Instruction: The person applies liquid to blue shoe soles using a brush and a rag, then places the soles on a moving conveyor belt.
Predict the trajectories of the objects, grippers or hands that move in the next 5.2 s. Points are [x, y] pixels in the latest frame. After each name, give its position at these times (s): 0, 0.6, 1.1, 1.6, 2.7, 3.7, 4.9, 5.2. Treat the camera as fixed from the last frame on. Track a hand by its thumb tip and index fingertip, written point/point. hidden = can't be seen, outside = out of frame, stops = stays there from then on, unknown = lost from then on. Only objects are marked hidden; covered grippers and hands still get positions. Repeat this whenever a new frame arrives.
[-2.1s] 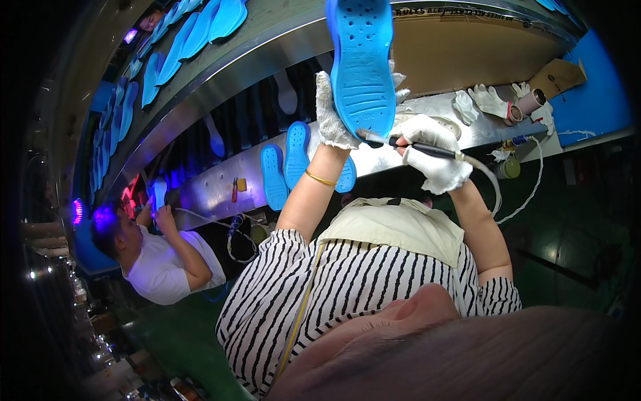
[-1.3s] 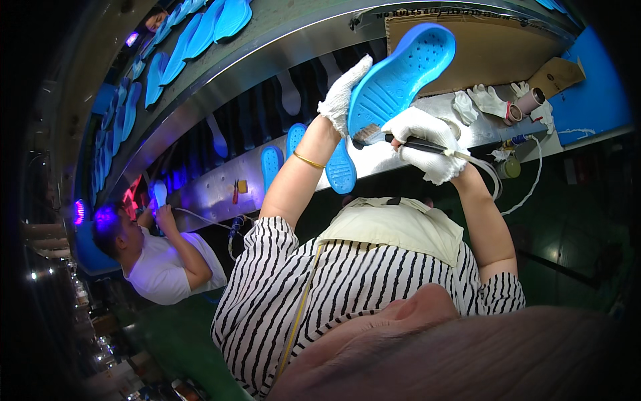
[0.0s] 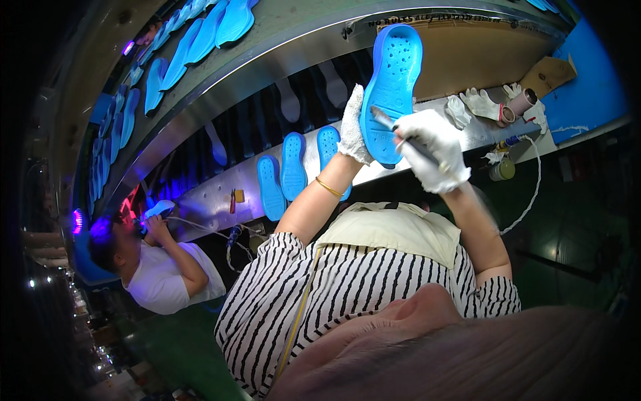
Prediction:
blue shoe sole: [391, 93] [392, 115] [376, 103] [371, 105] outside stops
blue shoe sole: [235, 20] [235, 20] [235, 20] [235, 20] [235, 20] [213, 31] [381, 142] [375, 144]
black brush with feed hose: [409, 138] [459, 69] [436, 108] [412, 108] [468, 129] [460, 117] [406, 112] [398, 140]
left hand: [354, 84]/[399, 84] [357, 100]/[403, 106] [345, 104]/[381, 105] [335, 97]/[382, 96] [323, 8]/outside [224, 29]/[215, 24] [331, 116]/[365, 99] [325, 113]/[373, 101]
right hand: [404, 142]/[404, 136] [450, 69]/[452, 63] [434, 118]/[431, 110] [410, 122]/[407, 115] [461, 134]/[471, 122] [464, 127]/[468, 116] [396, 118]/[395, 101] [393, 144]/[390, 130]

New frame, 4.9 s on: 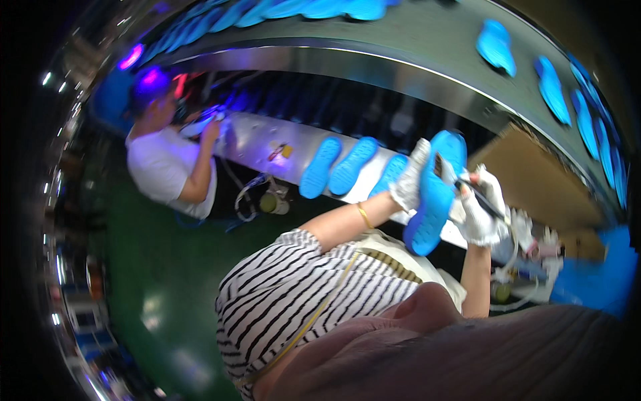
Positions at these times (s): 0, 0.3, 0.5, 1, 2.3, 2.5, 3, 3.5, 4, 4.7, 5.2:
blue shoe sole: [436, 192] [431, 191] [431, 194] [433, 183] [452, 171] [447, 173] [444, 161] [433, 182] [447, 196] [449, 177] [462, 150]
black brush with feed hose: [473, 190] [452, 205] [447, 216] [458, 223] [451, 226] [456, 217] [465, 221] [482, 212] [473, 215] [480, 215] [467, 220]
left hand: [416, 140]/[448, 150] [416, 135]/[452, 157] [417, 135]/[455, 160] [411, 155]/[443, 171] [464, 146]/[465, 160] [465, 149]/[465, 160] [457, 133]/[460, 145] [428, 155]/[450, 173] [436, 153]/[466, 173] [414, 134]/[466, 161] [420, 135]/[465, 148]
right hand: [462, 187]/[472, 176] [445, 204]/[453, 194] [439, 214]/[447, 206] [449, 219]/[453, 215] [438, 228]/[442, 221] [445, 225]/[448, 218] [458, 224]/[462, 219] [473, 207]/[483, 201] [462, 215]/[471, 205] [470, 212]/[476, 205] [455, 218]/[462, 213]

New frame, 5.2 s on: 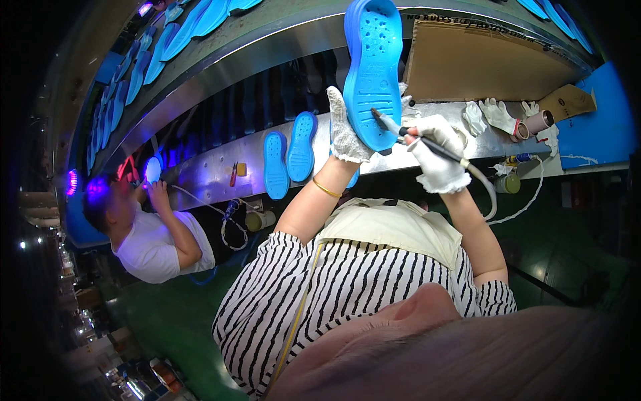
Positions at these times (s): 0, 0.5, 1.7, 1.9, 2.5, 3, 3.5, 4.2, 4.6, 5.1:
blue shoe sole: [373, 75] [366, 69] [420, 119] [418, 122] [413, 113] [406, 100] [419, 101] outside stops
blue shoe sole: [244, 4] [244, 4] [244, 4] [244, 4] [244, 4] [244, 4] [244, 4] [244, 4] [244, 4] [153, 21]
black brush with feed hose: [421, 139] [410, 153] [426, 146] [439, 146] [470, 118] [449, 135] [468, 95] [465, 120] [457, 116] [459, 122]
left hand: [322, 88]/[380, 71] [321, 79]/[378, 62] [402, 82]/[416, 102] [401, 83]/[414, 105] [381, 82]/[414, 99] [368, 79]/[405, 86] [376, 85]/[416, 91] outside [267, 5]/outside [214, 26]/[202, 23]
right hand: [406, 145]/[410, 136] [400, 157]/[401, 147] [419, 157]/[415, 148] [432, 156]/[429, 149] [461, 118]/[465, 109] [436, 141]/[439, 131] [449, 95]/[456, 85] [458, 122]/[466, 114] [447, 119]/[454, 109] [449, 124]/[456, 116]

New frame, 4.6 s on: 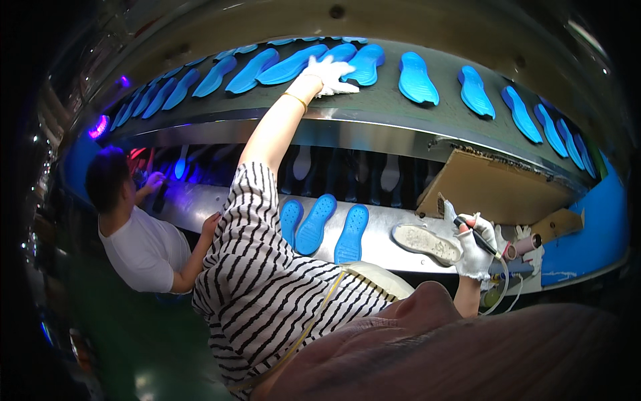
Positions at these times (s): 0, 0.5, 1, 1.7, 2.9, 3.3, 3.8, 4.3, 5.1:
blue shoe sole: [365, 64] [312, 60] [347, 115] [382, 242] [384, 246] [391, 220] [369, 198] [361, 187] [402, 211]
black brush with feed hose: [469, 229] [468, 233] [474, 229] [439, 225] [427, 248] [431, 244] [410, 252] [402, 251] [415, 258]
left hand: [357, 92]/[355, 66] [308, 84]/[299, 74] [268, 59]/[313, 60] [358, 193]/[394, 199] [367, 213]/[397, 225] [369, 205]/[402, 214] [335, 193]/[395, 185] [325, 190]/[391, 176] [410, 184]/[415, 195]
right hand: [461, 229]/[468, 223] [460, 234]/[467, 229] [467, 230]/[474, 221] [430, 226]/[438, 212] [418, 249]/[422, 244] [421, 245]/[424, 240] [404, 250]/[408, 246] [405, 251]/[410, 245] [409, 263]/[410, 257]

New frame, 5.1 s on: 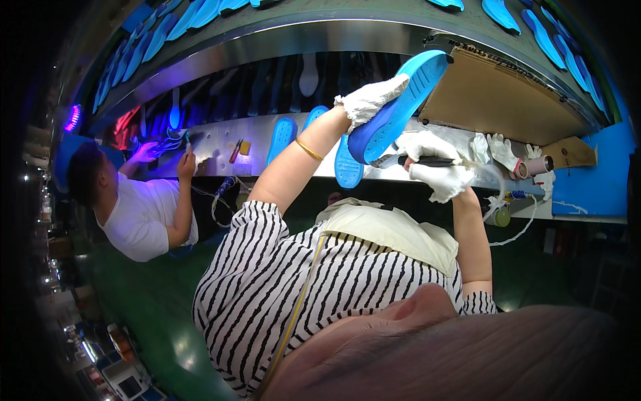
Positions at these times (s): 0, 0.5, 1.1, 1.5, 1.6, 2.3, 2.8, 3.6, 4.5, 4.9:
blue shoe sole: [399, 107] [399, 109] [386, 129] [412, 133] [412, 131] [402, 111] [407, 80] [408, 65] [439, 118] [438, 103]
black brush with feed hose: [419, 160] [430, 142] [443, 140] [444, 143] [447, 137] [442, 144] [433, 149] [424, 167] [432, 148] [439, 152]
left hand: [405, 78]/[413, 93] [409, 80]/[418, 90] [368, 100]/[396, 114] [379, 97]/[415, 106] [377, 95]/[414, 104] [354, 86]/[407, 92] [356, 81]/[409, 81] [359, 55]/[412, 64] [423, 88]/[430, 111] [407, 73]/[434, 99]
right hand: [412, 166]/[413, 159] [422, 152]/[424, 146] [434, 140]/[442, 131] [431, 139]/[438, 129] [432, 138]/[439, 128] [428, 143]/[432, 136] [420, 151]/[425, 143] [411, 171]/[414, 164] [425, 157]/[425, 148] [427, 155]/[429, 146]

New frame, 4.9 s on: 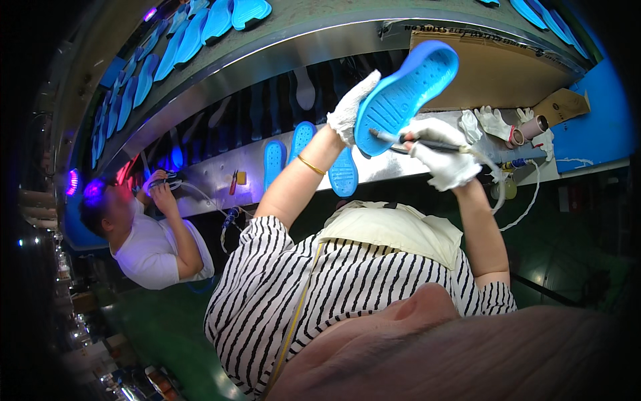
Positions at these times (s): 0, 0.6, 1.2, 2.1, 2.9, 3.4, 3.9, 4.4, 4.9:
blue shoe sole: [405, 96] [386, 93] [392, 101] [364, 33] outside outside outside outside hidden
blue shoe sole: [250, 12] [250, 12] [250, 12] [250, 12] [250, 12] [212, 15] [280, 141] [370, 147] [361, 141]
black brush with feed hose: [421, 143] [393, 152] [431, 113] [463, 124] [445, 131] [444, 140] [437, 127] [413, 104] [387, 144]
left hand: [373, 72]/[407, 90] [354, 84]/[399, 88] [356, 90]/[398, 94] [324, 22]/[384, 25] [273, 20]/[260, 6] [224, 34]/[218, 28] [222, 58]/[248, 81] [326, 103]/[370, 94] [312, 101]/[365, 92]
right hand: [409, 149]/[409, 139] [391, 151]/[394, 146] [425, 116]/[426, 107] [453, 129]/[456, 122] [433, 131]/[436, 125] [431, 141]/[436, 134] [427, 128]/[433, 115] [397, 108]/[403, 93] [377, 145]/[378, 132]

